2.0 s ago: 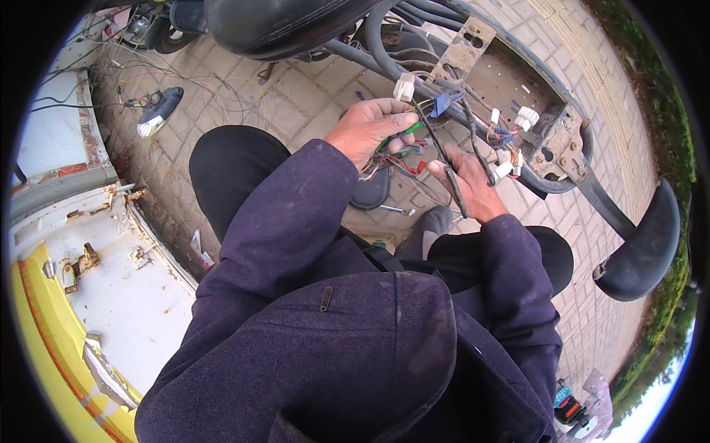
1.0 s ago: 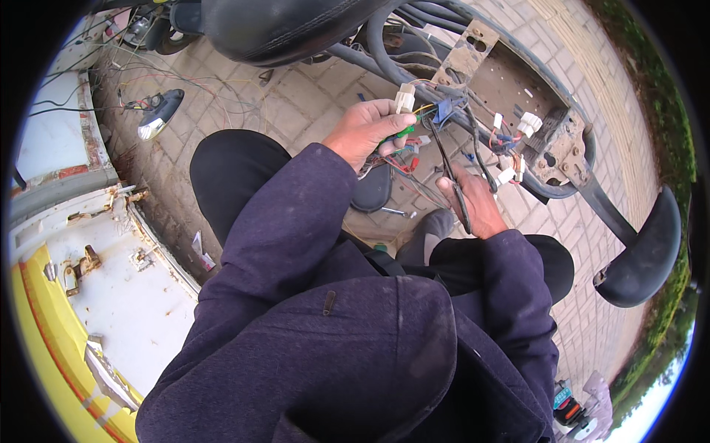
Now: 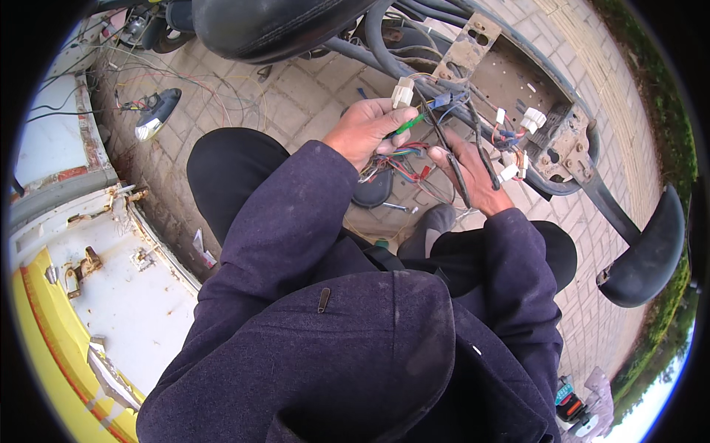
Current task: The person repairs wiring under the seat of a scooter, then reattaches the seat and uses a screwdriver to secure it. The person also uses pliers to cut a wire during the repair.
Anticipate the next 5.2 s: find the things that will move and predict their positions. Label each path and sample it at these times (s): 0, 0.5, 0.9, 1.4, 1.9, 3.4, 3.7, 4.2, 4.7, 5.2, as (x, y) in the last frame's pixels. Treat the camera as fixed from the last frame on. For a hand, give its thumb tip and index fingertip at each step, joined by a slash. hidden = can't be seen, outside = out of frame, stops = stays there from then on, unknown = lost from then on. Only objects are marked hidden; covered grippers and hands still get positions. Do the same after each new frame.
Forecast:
black scissors: (449, 155) (453, 164) (455, 169) (445, 159) (441, 158) (461, 249) (573, 335) (468, 271) hidden hidden
controller box with colorful wire bundle: (397, 158) (397, 160) (389, 159) (387, 175) (384, 172) (394, 170) (417, 159) (368, 183) (407, 193) (433, 247)
left hand: (415, 110)/(413, 120) (417, 114)/(416, 122) (409, 113)/(409, 120) (409, 130)/(410, 134) (405, 125)/(408, 131) (402, 93)/(408, 107) (455, 112)/(451, 124) (414, 150)/(405, 162) (429, 155)/(421, 169) (501, 206)/(497, 199)
right hand: (427, 151)/(437, 150) (432, 166)/(452, 171) (440, 184)/(452, 160) (426, 156)/(436, 151) (422, 152)/(432, 155) (451, 272)/(468, 251) (546, 333)/(555, 325) (462, 266)/(462, 273) (559, 303)/(563, 296) (445, 217)/(468, 185)

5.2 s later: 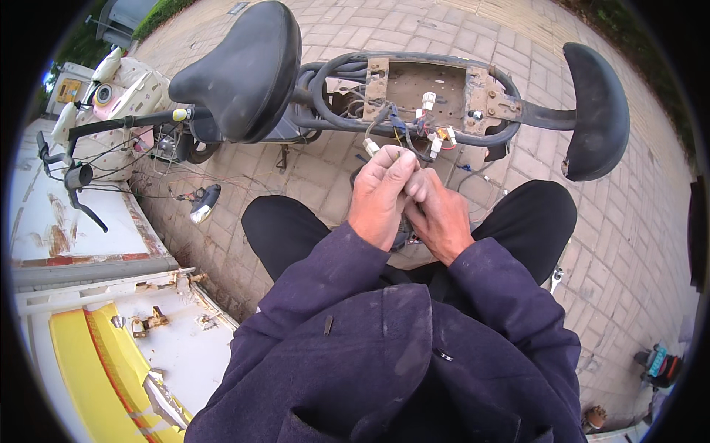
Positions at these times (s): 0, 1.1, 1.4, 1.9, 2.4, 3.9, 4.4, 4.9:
controller box with colorful wire bundle: (408, 227) (555, 269) (546, 274) (559, 255) (556, 269) hidden hidden hidden
black rear seat cushion: (399, 235) (399, 235) (399, 235) (399, 235) (399, 235) (399, 235) (382, 196) (373, 169)
wiring harness with white connectors: (416, 125) (437, 87) (436, 98) (441, 98) (444, 97) (429, 97) stops
left hand: (404, 159)/(411, 160) (432, 112)/(428, 93) (448, 104)/(430, 100) (447, 101)/(430, 110) (459, 104)/(436, 110) (371, 209)/(365, 220) (383, 201)/(380, 208) (351, 178)/(357, 178)
right hand: (410, 203)/(413, 171) (561, 270)/(568, 263) (540, 269)/(545, 267) (561, 256)/(568, 258) (606, 232)/(607, 229) (424, 139)/(432, 92) (459, 157)/(444, 137) (437, 178)/(439, 193)

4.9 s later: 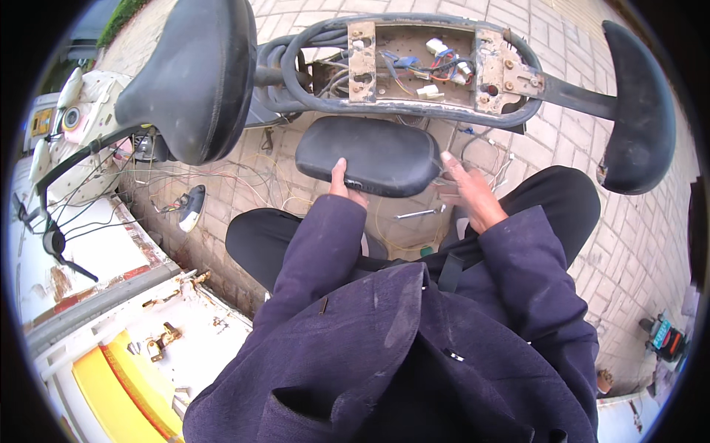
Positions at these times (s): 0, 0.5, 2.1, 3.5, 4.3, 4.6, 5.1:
black rear seat cushion: (368, 156) (411, 197) (440, 61) (440, 60) (430, 60) (425, 65) (432, 71)
left hand: (343, 160)/(351, 156) (299, 175)/(326, 160) (368, 51)/(342, 51) (363, 30)/(354, 38) (369, 29)/(351, 38) (371, 26)/(368, 38) (387, 38)/(352, 33)
right hand: (442, 157)/(444, 169) (504, 207)/(526, 155) (543, 66)/(561, 48) (525, 60)/(539, 37) (535, 53)/(541, 40) (535, 49)/(539, 37) (538, 50)/(545, 37)

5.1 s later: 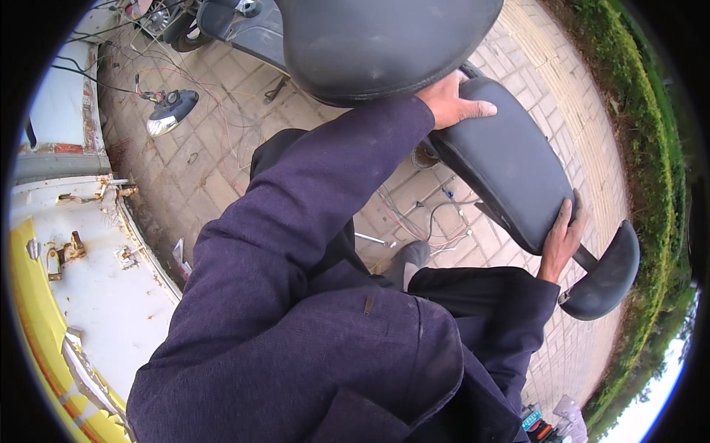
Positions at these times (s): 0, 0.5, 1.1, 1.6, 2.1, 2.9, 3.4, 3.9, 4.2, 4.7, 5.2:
black rear seat cushion: (505, 164) (509, 160) (500, 163) (509, 161) (516, 172) (504, 174) (508, 223) (482, 216) (565, 192) (603, 178) (507, 168)
left hand: (492, 113)/(458, 76) (497, 103)/(486, 98) (420, 47)/(424, 56) (415, 49)/(414, 60) (480, 101)/(456, 87) (488, 102)/(455, 81) (511, 233)/(485, 156) (440, 196)/(429, 140) (436, 126)/(442, 107) (448, 101)/(446, 95) (436, 91)/(444, 90)
right hand: (569, 198)/(577, 190) (571, 193)/(582, 185) (568, 209)/(579, 200) (566, 205)/(581, 196) (573, 211)/(582, 200) (567, 221)/(573, 211) (566, 271)/(569, 250) (548, 282)/(548, 258) (586, 266)/(578, 243) (591, 245)/(582, 222) (580, 222)/(571, 218)

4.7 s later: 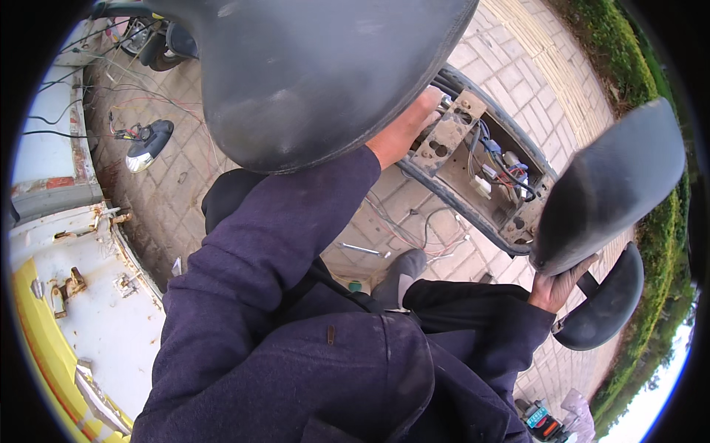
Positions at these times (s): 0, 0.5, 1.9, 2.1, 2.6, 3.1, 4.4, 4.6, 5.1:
black rear seat cushion: (608, 186) (501, 178) (503, 176) (498, 173) (494, 172) (488, 168) (483, 164) (502, 178) (512, 200)
left hand: (429, 112)/(425, 106) (415, 101)/(425, 98) (453, 80)/(440, 95) (471, 92)/(454, 103) (459, 98)/(449, 108) (456, 92)/(449, 106) (385, 60)/(383, 67) (373, 57)/(371, 57) (521, 200)/(543, 149)
right hand: (593, 261)/(584, 233) (582, 238)/(572, 230) (591, 233)/(580, 222) (588, 229)/(578, 221) (576, 228)/(581, 225) (562, 225)/(578, 223) (560, 217)/(569, 197) (576, 233)/(587, 209) (558, 246)/(585, 232)

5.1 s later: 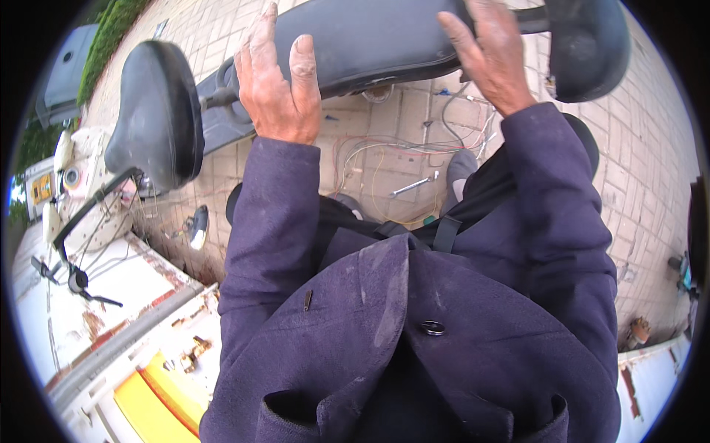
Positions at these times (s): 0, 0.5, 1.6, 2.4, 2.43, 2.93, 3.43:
black rear seat cushion: (375, 39) (352, 58) (351, 48) stops
long loose colored wires: (372, 153) (372, 153) (372, 153) (372, 153) (272, 210) (281, 208) (265, 211)
left hand: (300, 45)/(268, 14) (195, 206)/(191, 195) (353, 231)/(355, 236) (296, 200)/(303, 218) (296, 198)/(304, 216) (306, 196)/(313, 204) (291, 208)/(305, 212)
right hand: (452, 17)/outside (420, 3)/outside outside outside outside outside outside

